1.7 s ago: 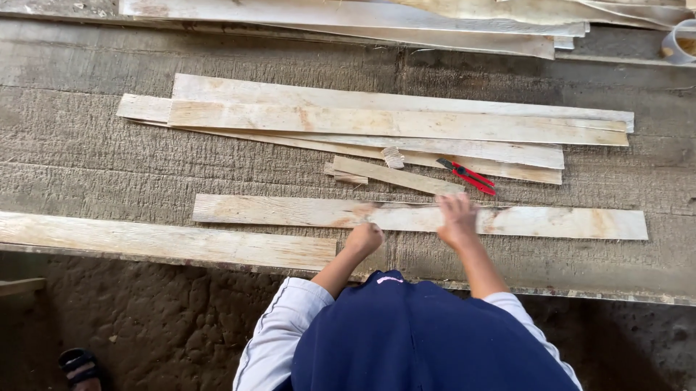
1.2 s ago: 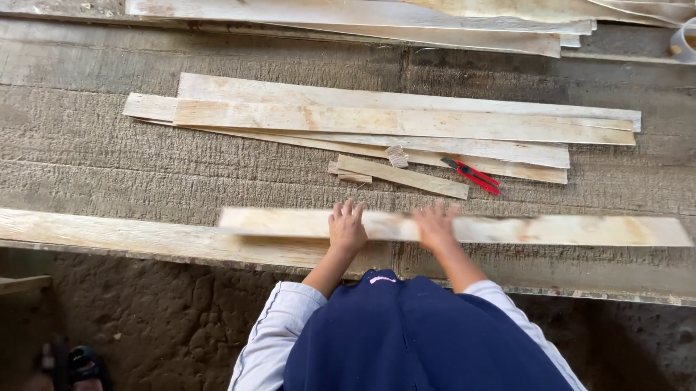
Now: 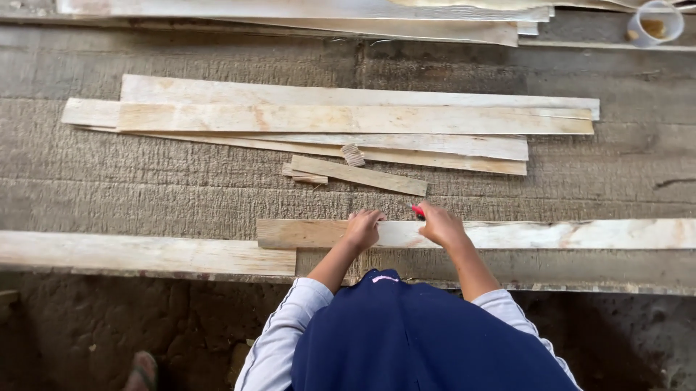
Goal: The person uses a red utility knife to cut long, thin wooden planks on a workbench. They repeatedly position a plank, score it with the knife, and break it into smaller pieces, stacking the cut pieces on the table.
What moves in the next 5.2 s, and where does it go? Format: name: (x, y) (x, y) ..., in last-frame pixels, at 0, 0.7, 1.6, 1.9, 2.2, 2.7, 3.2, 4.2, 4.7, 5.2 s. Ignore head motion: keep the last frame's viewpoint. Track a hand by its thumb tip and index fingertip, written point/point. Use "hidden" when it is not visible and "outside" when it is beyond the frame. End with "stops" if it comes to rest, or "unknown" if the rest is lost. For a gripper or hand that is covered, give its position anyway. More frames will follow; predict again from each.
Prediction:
long pale plank with brown knots: (492, 235) (533, 252) (619, 272) (635, 273) (634, 273) (633, 274) (626, 272) (617, 273) (624, 274) (616, 274)
red utility knife: (426, 216) (445, 255) (510, 276) (521, 277) (528, 279) (526, 279) (528, 278) (539, 273) (521, 288) (530, 267)
left hand: (377, 224)/(384, 221) (368, 235)/(376, 229) (428, 269)/(436, 251) (433, 277)/(438, 252) (430, 259)/(442, 250) (431, 257)/(448, 251) (429, 262)/(429, 247) (424, 267)/(430, 258) (428, 265)/(432, 258) (431, 262)/(433, 260)
right hand: (417, 232)/(419, 217) (426, 246)/(429, 245) (488, 266)/(484, 262) (503, 268)/(498, 264) (508, 268)/(502, 264) (508, 270)/(502, 265) (506, 270)/(503, 268) (519, 272)/(527, 257) (488, 275)/(498, 283) (509, 267)/(510, 258)

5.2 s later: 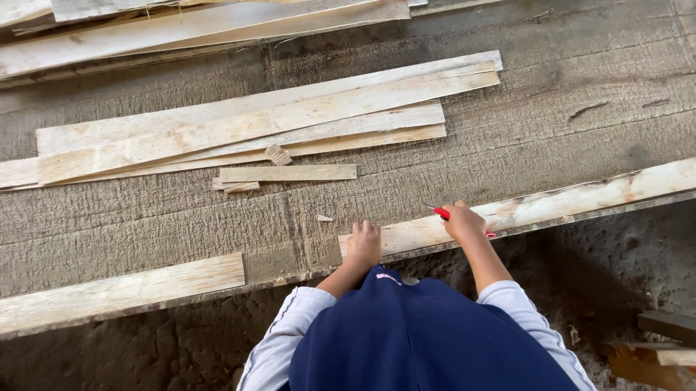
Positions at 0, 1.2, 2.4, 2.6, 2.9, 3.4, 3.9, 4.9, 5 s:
long pale plank with brown knots: (542, 206) (480, 212) stops
red utility knife: (458, 219) (335, 182) (262, 104) (260, 106) (273, 114) (270, 142) (287, 145) (290, 169) (301, 164)
long whitish plank with a rough grey end: (272, 98) (272, 98) (235, 79) (231, 82) (243, 100) (209, 119) (213, 145) (192, 147) (193, 148)
left hand: (373, 237)/(375, 236) (291, 216)/(295, 212) (240, 161)/(238, 166) (241, 161)/(239, 169) (243, 162)/(246, 169) (218, 140)/(229, 139) (224, 154)/(230, 150) (204, 166)/(214, 168) (194, 170)/(205, 170)
right hand: (442, 224)/(443, 216) (322, 189)/(320, 173) (248, 119)/(255, 88) (246, 124)/(252, 91) (268, 120)/(265, 110) (269, 140)/(266, 134) (284, 140)/(282, 137) (274, 160)/(287, 162) (289, 150)/(304, 153)

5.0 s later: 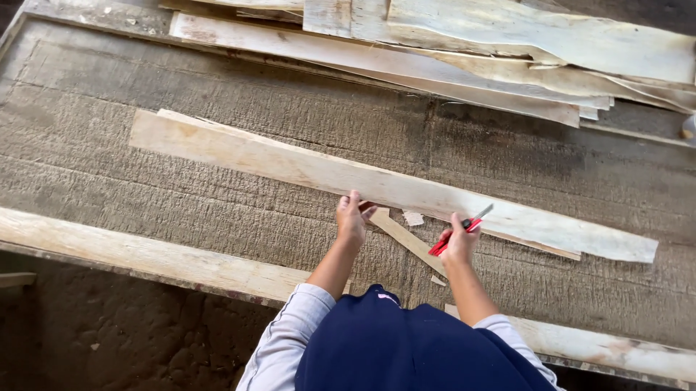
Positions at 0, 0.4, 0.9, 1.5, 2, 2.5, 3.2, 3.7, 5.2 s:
red utility knife: (459, 230) (438, 217) (458, 220) (447, 223) (427, 245) (430, 246) (452, 234) (446, 239) (530, 281)
long whitish plank with a rough grey end: (391, 189) (372, 180) (352, 174) (291, 169) (282, 177) (286, 170) (285, 175) (282, 178) (276, 190)
short tan wooden strip: (413, 244) (413, 244) (413, 244) (413, 244) (427, 240) (415, 236) (450, 235) (437, 231) (523, 256)
left hand: (353, 195)/(357, 197) (372, 194)/(371, 197) (359, 193)/(352, 189) (335, 192)/(327, 191) (325, 197)/(314, 197) (323, 189)/(315, 187) (325, 195)/(318, 192) (326, 200)/(319, 197) (329, 209)/(321, 208)
right hand: (455, 214)/(464, 221) (431, 202)/(439, 205) (451, 205)/(460, 204) (430, 222)/(433, 217) (409, 248)/(421, 237) (410, 248)/(418, 250) (433, 231)/(438, 237) (428, 242)/(435, 241) (511, 272)/(525, 275)

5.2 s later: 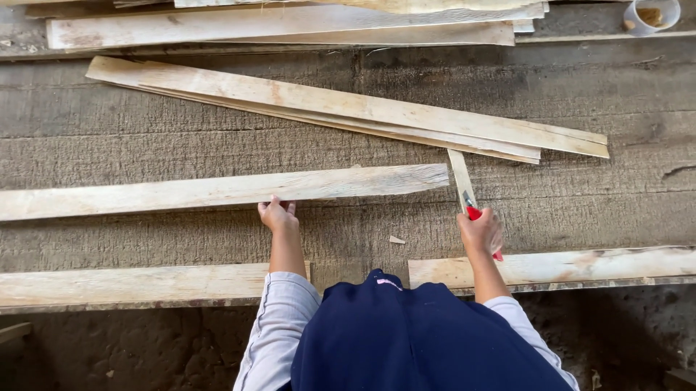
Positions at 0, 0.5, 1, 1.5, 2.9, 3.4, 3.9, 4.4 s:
red utility knife: (480, 224) (409, 229) (395, 240) (402, 238) (405, 204) (412, 204) (403, 209) (404, 221)
short tan wooden strip: (468, 201) (401, 217) (384, 214) (381, 213) (388, 206) stops
left hand: (271, 198)/(264, 198) (352, 205)/(344, 189) (364, 207)/(369, 185) (378, 210)/(378, 185) (382, 210)/(384, 185) stops
right hand: (460, 219)/(475, 218) (390, 223)/(408, 218) (376, 241)/(393, 209) (385, 238)/(396, 225) (392, 196)/(401, 198) (401, 190)/(407, 193) (388, 195)/(398, 194) (390, 209)/(398, 207)

